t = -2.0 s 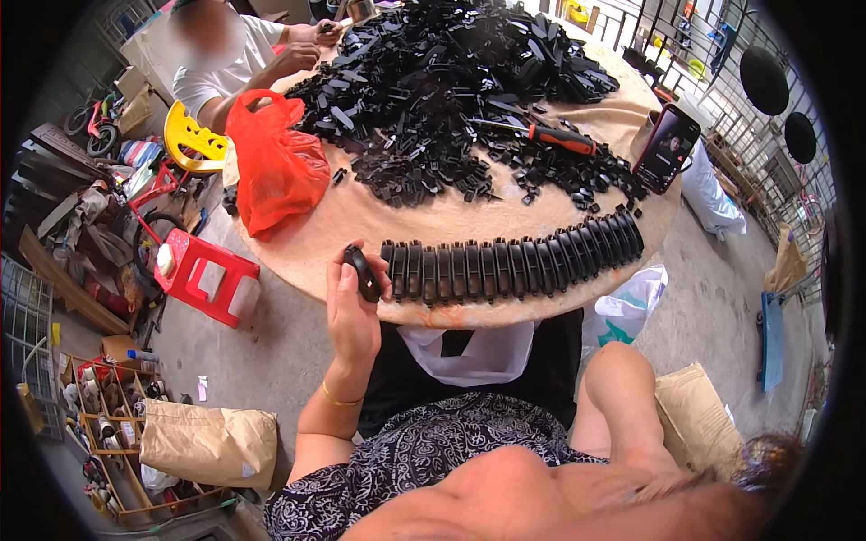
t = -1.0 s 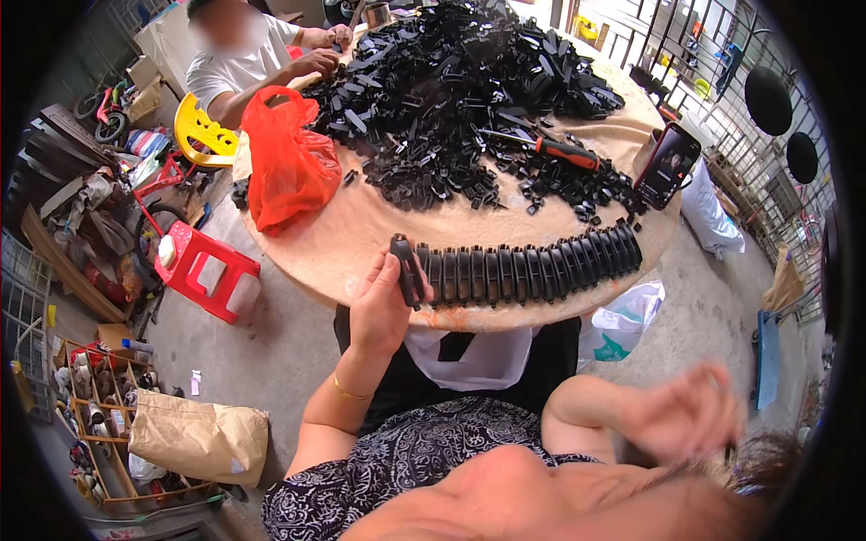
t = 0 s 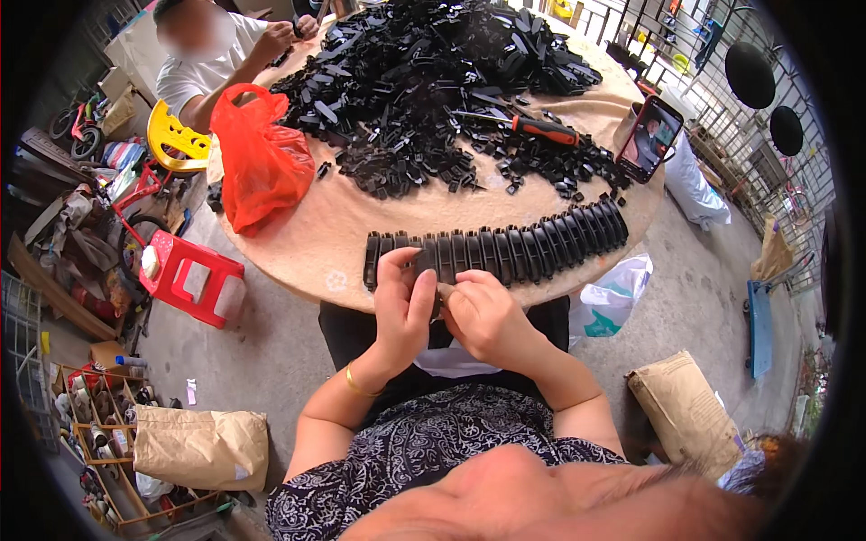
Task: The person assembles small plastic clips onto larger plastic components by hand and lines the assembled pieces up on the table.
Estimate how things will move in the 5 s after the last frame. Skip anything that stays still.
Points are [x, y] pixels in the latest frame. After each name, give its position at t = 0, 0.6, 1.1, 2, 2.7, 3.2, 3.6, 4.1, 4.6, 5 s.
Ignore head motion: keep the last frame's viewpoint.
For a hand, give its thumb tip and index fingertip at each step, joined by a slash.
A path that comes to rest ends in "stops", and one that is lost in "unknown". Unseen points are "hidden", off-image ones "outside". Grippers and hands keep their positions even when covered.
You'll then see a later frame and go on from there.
black plastic component stack: [428, 291] [355, 254] [350, 244] [401, 270] [402, 271] [360, 254] [373, 262] [376, 257] [369, 256] [400, 267]
left hand: [428, 275]/[416, 251] [365, 248]/[357, 236] [376, 244]/[361, 228] [410, 246]/[412, 245] [416, 242]/[414, 241] [363, 231]/[360, 223] [394, 263]/[374, 250] [386, 265]/[381, 241] [380, 252]/[384, 225] [398, 251]/[409, 242]
right hand: [446, 317]/[440, 287] [462, 193]/[448, 184] [441, 205]/[445, 197] [429, 290]/[437, 277] [440, 308]/[442, 289] [442, 283]/[435, 253] [479, 178]/[475, 175] [454, 212]/[439, 197] [419, 284]/[415, 265] [439, 277]/[438, 260]

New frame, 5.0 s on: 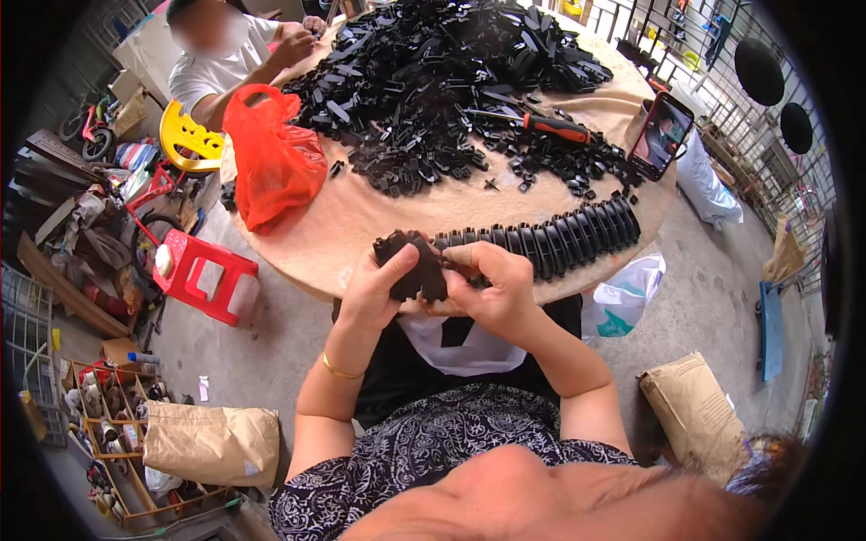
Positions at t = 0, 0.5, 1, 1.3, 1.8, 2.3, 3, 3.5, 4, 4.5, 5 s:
black plastic component stack: [411, 265] [412, 264] [409, 261] [428, 310] hidden hidden hidden hidden hidden hidden hidden
black plastic component stack: hidden hidden hidden [411, 262] [411, 262] [393, 237] [429, 262] [427, 279] [391, 257] [419, 269] [400, 255]
left hand: [410, 249]/[421, 240] [424, 251]/[422, 234] [426, 249]/[414, 227] [456, 316]/[449, 286] [454, 325]/[452, 308] [392, 240]/[390, 228] [426, 262]/[436, 250] [431, 267]/[435, 250] [391, 250]/[386, 230] [436, 277]/[414, 255] [398, 241]/[414, 226]
right hand: [450, 275]/[449, 257] [449, 291]/[447, 263] [450, 308]/[445, 268] [492, 226]/[483, 206] [487, 165]/[485, 162] [463, 237]/[462, 223] [448, 265]/[451, 251] [455, 306]/[458, 291] [441, 295]/[421, 248] [478, 156]/[489, 150] [448, 245]/[446, 230]

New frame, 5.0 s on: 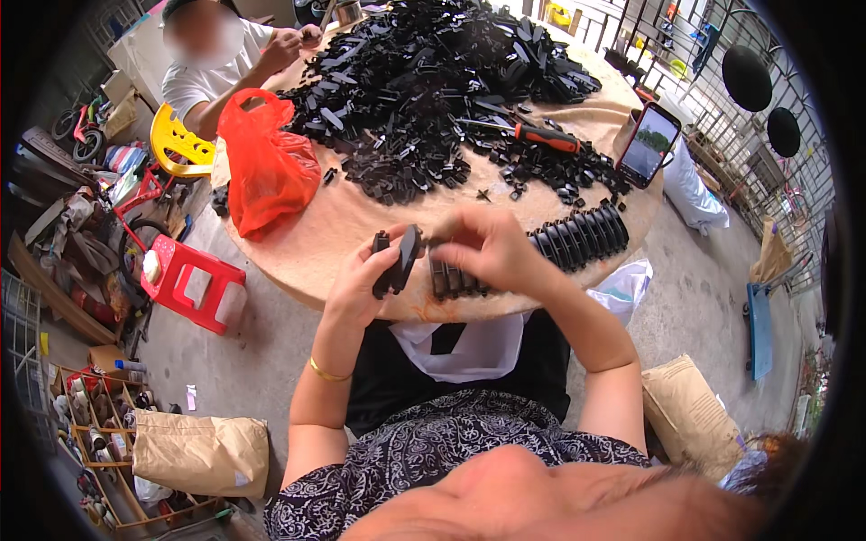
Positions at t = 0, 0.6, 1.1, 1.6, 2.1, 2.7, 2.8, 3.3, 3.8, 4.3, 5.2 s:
black plastic component stack: [395, 261] [415, 268] [411, 268] [419, 257] [426, 258] [387, 244] [406, 252] [426, 264] [399, 265] [399, 270] [407, 273]
left hand: [393, 248]/[409, 233] [405, 245]/[423, 244] [417, 241]/[418, 247] [397, 224]/[417, 229] [396, 229]/[428, 230] [408, 236]/[407, 222] [429, 257]/[413, 231] [437, 277]/[423, 240] [419, 268]/[407, 238] [407, 264]/[410, 240] [424, 257]/[404, 235]
right hand: [444, 251]/[441, 236] [449, 277]/[449, 260] [446, 296]/[450, 282] [443, 293]/[444, 249] [431, 275]/[437, 228] [486, 217]/[484, 195] [483, 192]/[481, 178] [458, 177]/[460, 168] [444, 275]/[438, 259] [452, 282]/[449, 264] [446, 306]/[445, 288]

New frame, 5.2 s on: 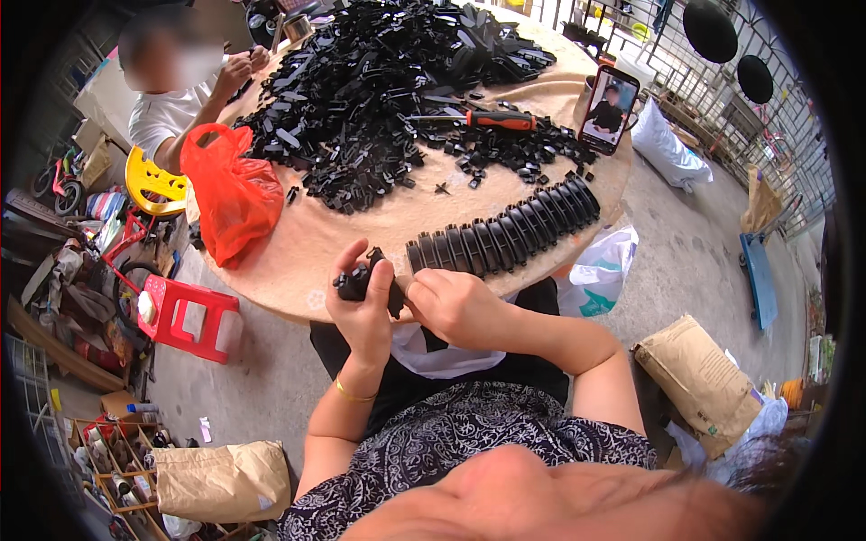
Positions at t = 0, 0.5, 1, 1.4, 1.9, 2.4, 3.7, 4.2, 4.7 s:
black plastic component stack: [368, 281] [378, 311] hidden hidden hidden hidden hidden hidden hidden
black plastic component stack: [417, 260] [417, 260] [417, 260] [417, 260] [411, 271] [382, 260] [391, 275] [374, 248] [411, 257]
left hand: [384, 263]/[363, 244] [411, 313]/[394, 287] [468, 357]/[474, 324] [425, 306]/[428, 287] [423, 276]/[400, 244] [405, 258]/[382, 234] [389, 258]/[387, 250] [380, 236]/[371, 225] [432, 267]/[409, 240]
right hand: [415, 308]/[410, 290] [444, 237]/[424, 215] [776, 381]/[772, 397] unknown

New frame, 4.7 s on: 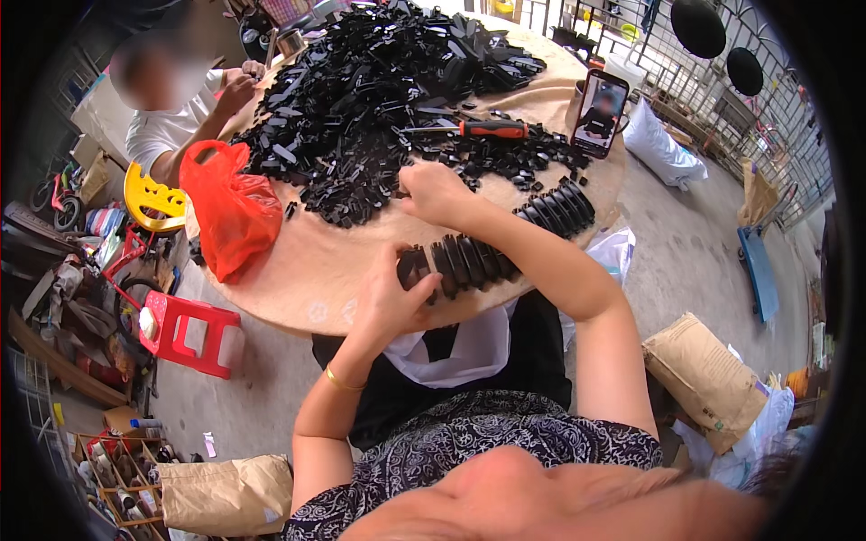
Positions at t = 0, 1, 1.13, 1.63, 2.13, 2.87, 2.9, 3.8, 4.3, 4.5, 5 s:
black plastic component stack: [410, 266] [397, 287] [405, 296] [387, 278] [438, 266] [394, 259] [395, 259] [411, 288] [409, 283] [416, 309] hidden
row of black plastic components: [539, 225] [539, 225] [539, 225] [539, 225] [539, 225] [539, 225] [539, 225] [539, 225] [539, 225] [539, 225] [525, 238]
left hand: [431, 276]/[407, 250] [404, 272]/[405, 266] [415, 283]/[412, 279] [397, 268]/[388, 260] [452, 281]/[428, 255] [396, 246]/[402, 235] [397, 247]/[404, 237] [427, 274]/[419, 269] [420, 275]/[417, 272] [437, 306]/[428, 291] [492, 371]/[498, 337]
right hand: [405, 204]/[410, 192] [428, 302]/[428, 288] [434, 319]/[442, 312] [442, 307]/[428, 271] [417, 176]/[413, 167] [431, 237]/[414, 221] [432, 248]/[415, 229] [448, 306]/[452, 293] [446, 325]/[441, 282] [478, 310]/[469, 277] [553, 218]/[575, 194]

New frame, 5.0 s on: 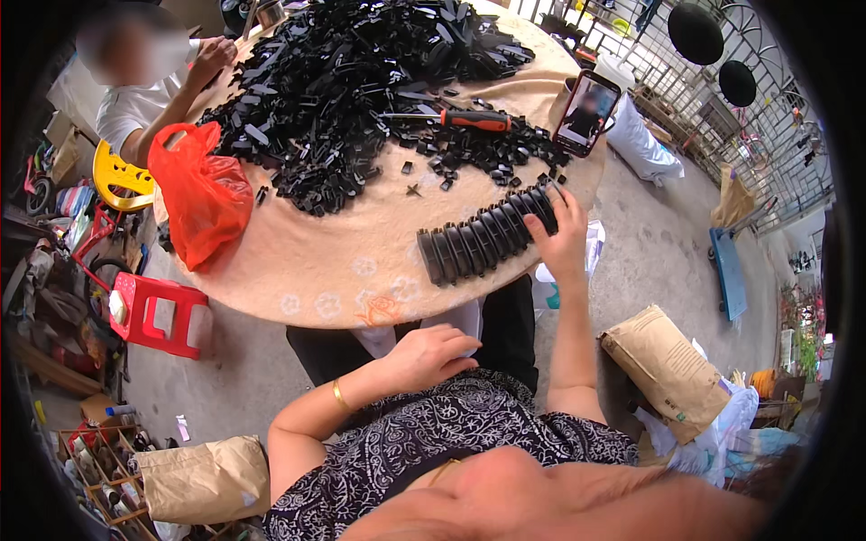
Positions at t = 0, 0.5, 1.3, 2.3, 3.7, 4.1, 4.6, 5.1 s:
black plastic component stack: [430, 257] [392, 247] [326, 240] [340, 179] [324, 185] [316, 214] [310, 215] [340, 182]
row of black plastic components: [499, 233] [448, 228] [405, 232] stops
left hand: [462, 362]/[468, 329] [410, 280]/[411, 226] [333, 235]/[318, 223] [316, 148]/[345, 157] [303, 145]/[314, 154] [341, 213]/[329, 204] [327, 211]/[310, 197] [331, 153]/[351, 154]
right hand: [529, 215]/[553, 191] [450, 251]/[486, 205] [369, 167]/[373, 160] [362, 166]/[356, 142] [358, 199]/[343, 179] [393, 177]/[389, 173] [357, 180]/[349, 166] [366, 164]/[358, 153]

